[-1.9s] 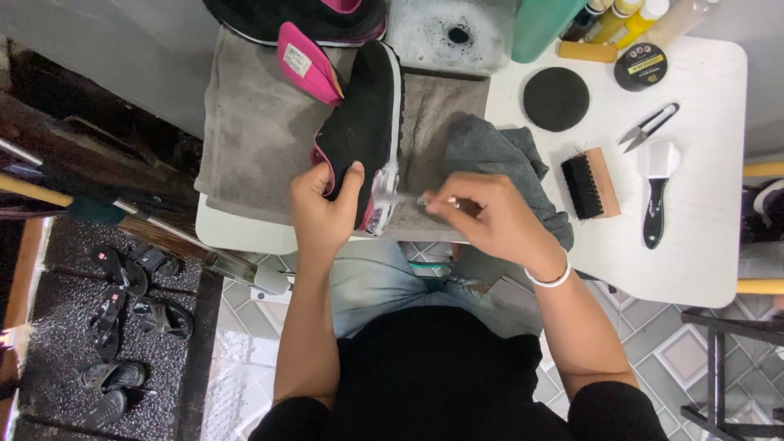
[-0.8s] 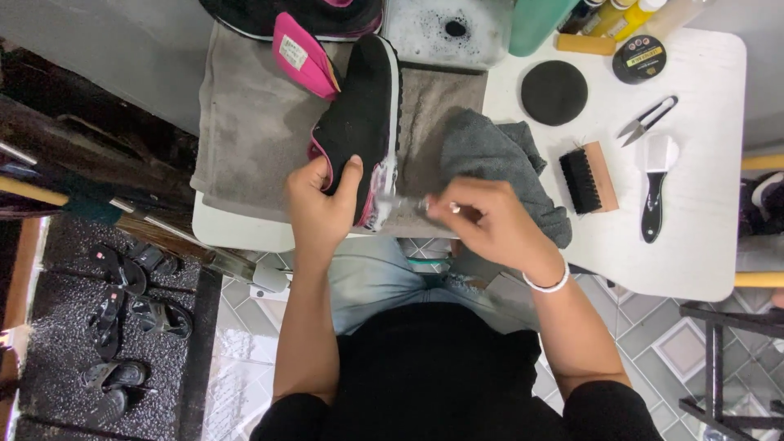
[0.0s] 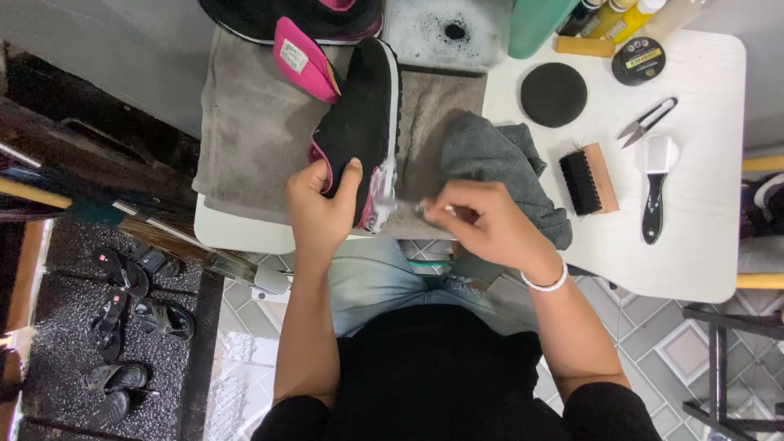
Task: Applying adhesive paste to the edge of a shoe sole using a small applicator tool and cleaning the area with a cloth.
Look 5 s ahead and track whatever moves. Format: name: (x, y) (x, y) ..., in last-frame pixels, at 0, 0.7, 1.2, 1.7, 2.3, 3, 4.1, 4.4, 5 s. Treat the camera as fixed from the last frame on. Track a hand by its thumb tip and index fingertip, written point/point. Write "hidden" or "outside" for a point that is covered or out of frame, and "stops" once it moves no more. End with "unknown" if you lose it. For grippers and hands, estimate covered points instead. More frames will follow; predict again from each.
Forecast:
clear toothbrush: (419, 206) (421, 198) (420, 220) (409, 229) (408, 231) (410, 231) (415, 213) (413, 218) (414, 205)
right hand: (425, 214)/(431, 224) (433, 203)/(434, 217) (431, 229)/(433, 241) (423, 232)/(421, 239) (423, 238)/(428, 250) (422, 237)/(431, 251) (430, 216)/(438, 235) (418, 219)/(431, 236) (420, 211)/(427, 223)

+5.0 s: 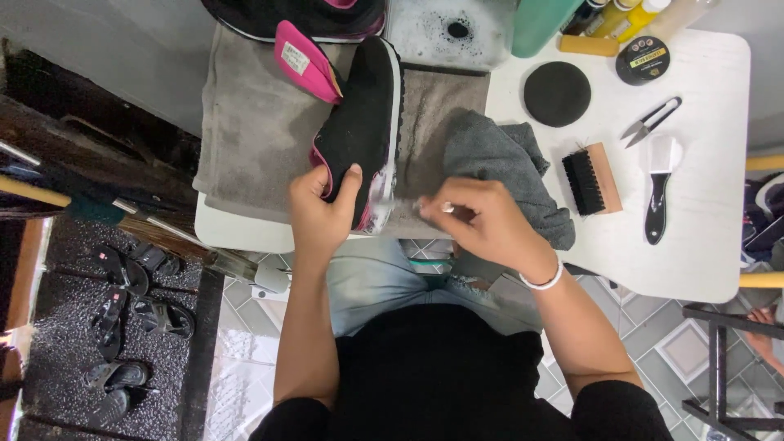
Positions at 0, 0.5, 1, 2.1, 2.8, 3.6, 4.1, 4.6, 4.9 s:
clear toothbrush: (416, 205) (415, 206) (414, 190) (407, 236) (414, 229) (411, 218) (411, 224) (417, 195) (411, 215)
right hand: (423, 210)/(429, 223) (422, 212)/(428, 224) (426, 196)/(432, 209) (419, 238)/(424, 253) (428, 240)/(433, 247) (426, 221)/(431, 238) (420, 227)/(422, 238) (428, 197)/(431, 213) (415, 219)/(423, 230)

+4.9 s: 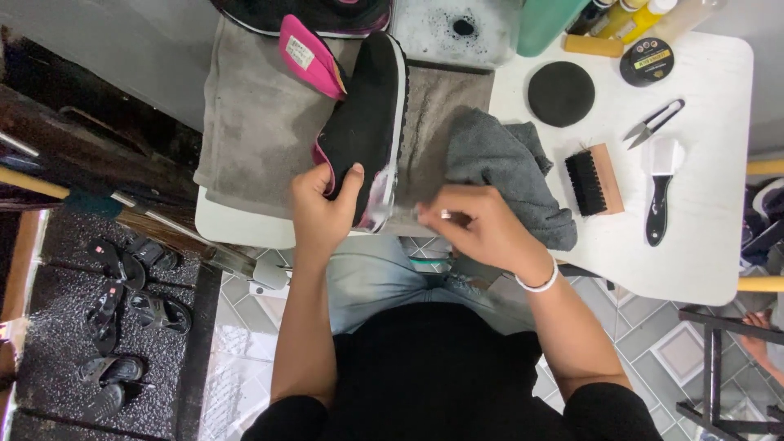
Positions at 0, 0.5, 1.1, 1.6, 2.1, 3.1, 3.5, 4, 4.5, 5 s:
clear toothbrush: (414, 212) (410, 192) (410, 196) (407, 218) (402, 237) (406, 217) (413, 182) (418, 159) (418, 153) (415, 160)
right hand: (419, 216)/(426, 227) (421, 199)/(427, 210) (420, 203)/(430, 217) (422, 227)/(433, 242) (417, 242)/(422, 253) (420, 224)/(429, 242) (426, 188)/(438, 205) (430, 163)/(442, 179) (433, 157)/(438, 172) (431, 162)/(434, 172)

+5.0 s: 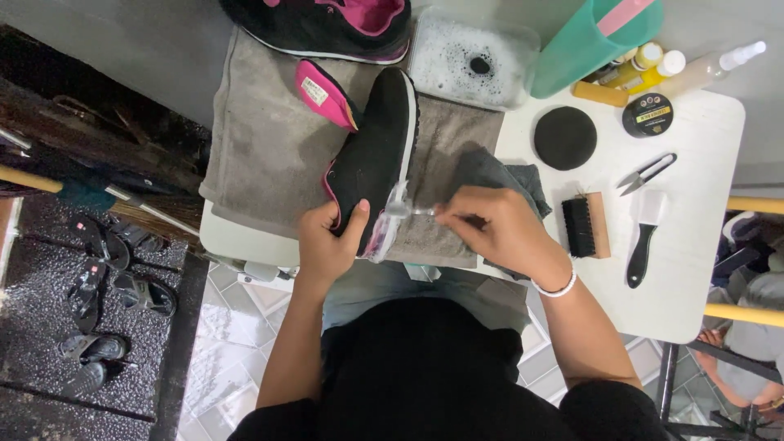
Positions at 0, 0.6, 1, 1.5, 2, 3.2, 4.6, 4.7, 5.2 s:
clear toothbrush: (428, 212) (436, 193) (436, 198) (440, 192) (435, 206) (444, 178) (427, 236) (432, 210) (418, 240)
right hand: (441, 215)/(445, 226) (445, 199)/(449, 209) (446, 203)/(447, 215) (449, 196)/(453, 205) (443, 210)/(446, 220) (455, 183)/(459, 195) (438, 236)/(441, 250) (439, 216)/(445, 228) (429, 243)/(431, 257)

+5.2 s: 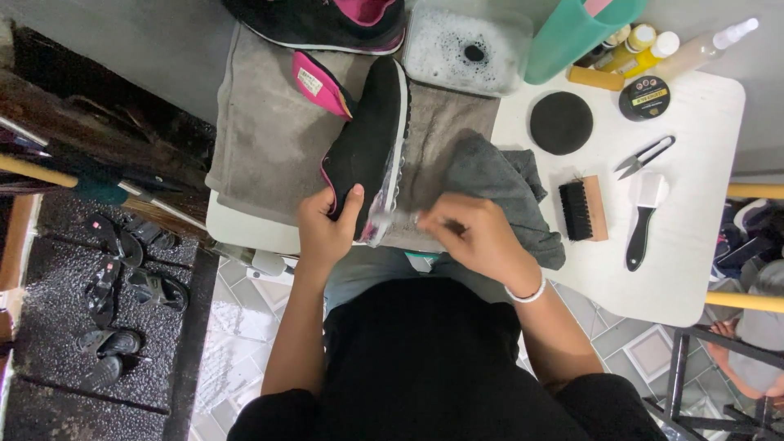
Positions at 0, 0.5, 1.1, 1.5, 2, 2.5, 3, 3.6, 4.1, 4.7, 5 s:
black and pink sneaker: (369, 149) (369, 149) (373, 149) (376, 150) (366, 138) (363, 150) (351, 159) (369, 172) stops
clear toothbrush: (414, 217) (414, 217) (417, 226) (424, 228) (427, 243) (434, 260) (509, 196) (528, 125) (528, 127) (511, 133) (516, 149)
left hand: (353, 187)/(349, 223) (353, 190)/(348, 223) (358, 189)/(353, 225) (362, 189)/(356, 225) (356, 177)/(361, 211) (351, 180)/(365, 207) (330, 189)/(348, 215) (354, 212)/(367, 226) (355, 214)/(368, 224) (357, 211)/(368, 230) (362, 211)/(370, 240)
right hand: (424, 219)/(426, 232) (425, 222)/(426, 235) (422, 230)/(432, 247) (433, 233)/(441, 249) (440, 248)/(442, 263) (447, 264)/(450, 278) (519, 213)/(515, 205) (538, 156)/(533, 133) (529, 137)/(522, 123) (515, 154)/(512, 143) (523, 169)/(520, 152)

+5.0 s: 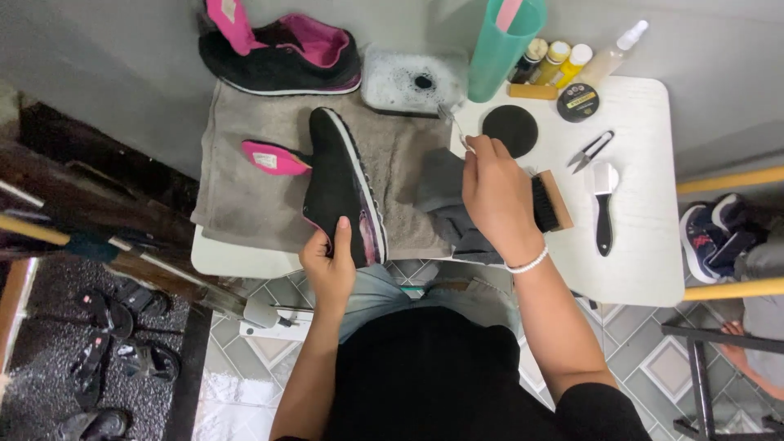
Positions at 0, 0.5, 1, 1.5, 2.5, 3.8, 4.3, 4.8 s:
black and pink sneaker: (342, 186) (332, 188) (331, 187) (329, 187) (321, 181) (314, 175) (306, 171) (300, 169)
clear toothbrush: (463, 140) (388, 161) (390, 194) (400, 238) (385, 219) (391, 230) (383, 245) (380, 249)
left hand: (338, 223)/(348, 251) (324, 220)/(329, 256) (321, 222)/(331, 252) (317, 223)/(327, 253) (305, 233)/(325, 259) (307, 225)/(325, 254) (301, 223)/(321, 250) (292, 223)/(316, 245)
right hand: (472, 155)/(468, 143) (404, 161)/(401, 164) (404, 201)/(407, 205) (408, 242)/(402, 250) (397, 232)/(388, 234) (402, 243)/(391, 245) (393, 255)/(387, 259) (388, 260)/(380, 264)

